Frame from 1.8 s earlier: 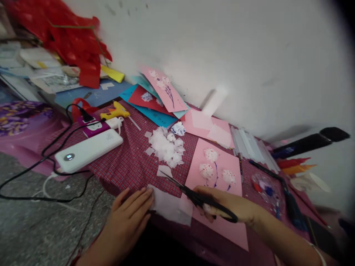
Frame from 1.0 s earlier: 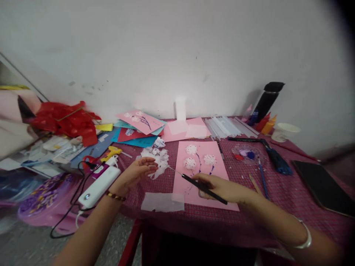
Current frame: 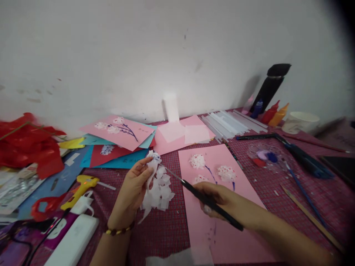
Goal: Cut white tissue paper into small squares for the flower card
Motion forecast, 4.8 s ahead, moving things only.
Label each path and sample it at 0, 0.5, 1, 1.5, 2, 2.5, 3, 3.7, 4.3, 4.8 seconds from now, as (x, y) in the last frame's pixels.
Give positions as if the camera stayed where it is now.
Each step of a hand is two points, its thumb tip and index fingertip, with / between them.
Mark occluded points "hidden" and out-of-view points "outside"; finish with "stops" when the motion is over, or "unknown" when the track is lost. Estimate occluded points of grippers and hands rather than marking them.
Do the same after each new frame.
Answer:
black-handled scissors: (199, 194) (197, 199) (197, 201) (197, 203) (197, 191) (196, 194) (195, 197) stops
narrow white tissue paper strip: (150, 177) (160, 179) (161, 181) (162, 178) (162, 176) (155, 172) (162, 177) (158, 179) (160, 177) (162, 177)
left hand: (156, 167)/(152, 157) (162, 169)/(160, 177) (162, 169)/(165, 179) unknown
right hand: (200, 213)/(191, 198) (200, 216)/(196, 208) (202, 220)/(195, 210) (201, 220)/(195, 211) (202, 207)/(200, 203) (203, 215)/(199, 209) (202, 214)/(200, 208) (204, 216)/(196, 212) (202, 214)/(198, 212) (201, 212)/(197, 211)

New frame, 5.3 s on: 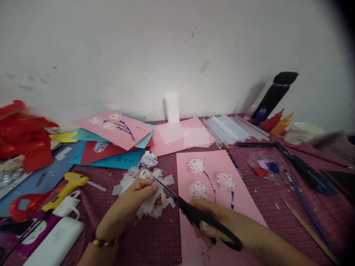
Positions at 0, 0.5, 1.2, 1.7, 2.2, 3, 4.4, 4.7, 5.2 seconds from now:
black-handled scissors: (190, 211) (190, 209) (189, 212) (187, 212) (193, 208) (209, 217) (209, 210) (200, 236) (193, 206)
white tissue paper sheet: hidden outside outside outside outside outside outside (137, 262) (121, 168)
left hand: (161, 186)/(159, 199) (158, 190)/(155, 198) (159, 184)/(154, 190) (155, 182)/(153, 186) (148, 178)/(150, 167) (173, 204)/(170, 171) outside (130, 261)/(131, 252) (125, 159)/(121, 151)
right hand: (200, 232)/(193, 225) (194, 222)/(194, 222) (188, 232)/(189, 225) (189, 229)/(187, 225) (213, 205)/(188, 220) (235, 213)/(203, 227) (229, 212)/(205, 218) (224, 262)/(198, 246) (211, 229)/(186, 206)

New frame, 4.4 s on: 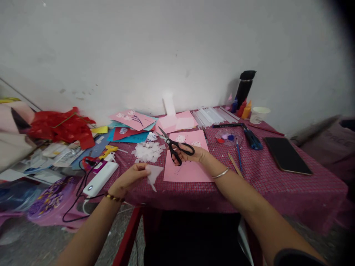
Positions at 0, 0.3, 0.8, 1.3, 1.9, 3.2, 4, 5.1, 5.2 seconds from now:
black-handled scissors: (174, 146) (167, 152) (167, 145) (164, 151) (159, 150) (161, 149) (166, 150) stops
white tissue paper sheet: (154, 174) (142, 157) (136, 128) (139, 132) (143, 133) (143, 130) (148, 133) stops
left hand: (153, 169)/(153, 170) (140, 158)/(141, 159) (137, 124)/(136, 123) (142, 129)/(139, 128) (147, 131)/(144, 130) (150, 134)/(148, 127) (156, 142)/(156, 138) (150, 137)/(150, 131) (152, 138)/(152, 132)
right hand: (179, 144)/(174, 152) (172, 155)/(168, 159) (171, 148)/(165, 148) (165, 155)/(164, 159) (156, 152)/(155, 156) (158, 155)/(156, 152) (163, 154)/(165, 157) (166, 150)/(166, 157) (166, 150)/(167, 157)

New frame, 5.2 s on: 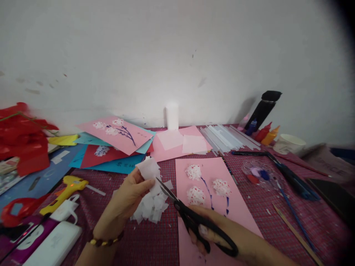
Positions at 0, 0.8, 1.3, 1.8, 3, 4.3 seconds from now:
black-handled scissors: (189, 214) (191, 206) (189, 206) (190, 212) (190, 227) (191, 212)
white tissue paper sheet: (150, 172) (162, 174) (157, 171) (152, 178) (162, 197) (157, 180)
left hand: (158, 180)/(154, 164) (175, 187)/(168, 170) (161, 175)/(156, 162) (163, 183)/(160, 166) (163, 185)/(163, 169) (160, 185)/(154, 159)
right hand: (201, 232)/(189, 229) (196, 221)/(190, 223) (193, 220)/(183, 215) (201, 229)/(187, 223) (194, 262)/(181, 231) (198, 235)/(184, 220)

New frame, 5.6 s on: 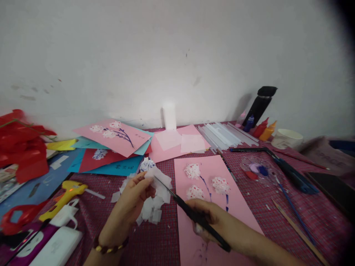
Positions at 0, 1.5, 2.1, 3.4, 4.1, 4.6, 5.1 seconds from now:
black-handled scissors: (189, 209) (188, 209) (194, 210) (199, 196) (195, 205) (193, 207) (192, 207)
white tissue paper sheet: (159, 182) (165, 192) (162, 191) (140, 212) (150, 181) (159, 185) (159, 185)
left hand: (155, 177)/(154, 177) (163, 182)/(162, 188) (167, 194)/(163, 197) (154, 188)/(151, 186) (154, 176)/(152, 168) (161, 183)/(158, 165) (162, 183)/(160, 166)
right hand: (190, 232)/(184, 219) (190, 229)/(185, 218) (215, 217)/(185, 219) (213, 214)/(191, 203) (194, 224)/(183, 200) (200, 229)/(183, 210) (197, 221)/(185, 212)

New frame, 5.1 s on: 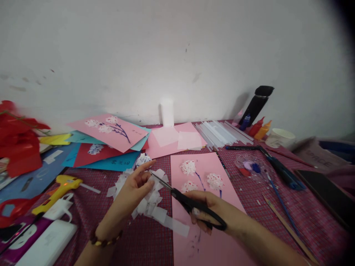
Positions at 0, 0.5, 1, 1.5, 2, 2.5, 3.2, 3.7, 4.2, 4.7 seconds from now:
white tissue paper sheet: (155, 180) (149, 181) (156, 179) (156, 179) (149, 178) (155, 180) (148, 177) (155, 179) (153, 182) (156, 180)
left hand: (158, 177)/(156, 161) (153, 178)/(151, 187) (158, 180)/(156, 190) (160, 180)/(156, 188) (149, 183)/(148, 188) (157, 187)/(155, 194) (147, 180)/(143, 187) (157, 182)/(151, 190) (153, 185)/(149, 194) (158, 181)/(153, 190)
right hand: (190, 213)/(179, 206) (191, 216)/(185, 209) (192, 216)/(183, 213) (186, 216)/(184, 212) (191, 214)/(188, 214) (191, 216)/(189, 218) (192, 217)/(185, 217) (189, 214)/(188, 219) (187, 217)/(188, 215) (186, 222)/(186, 216)

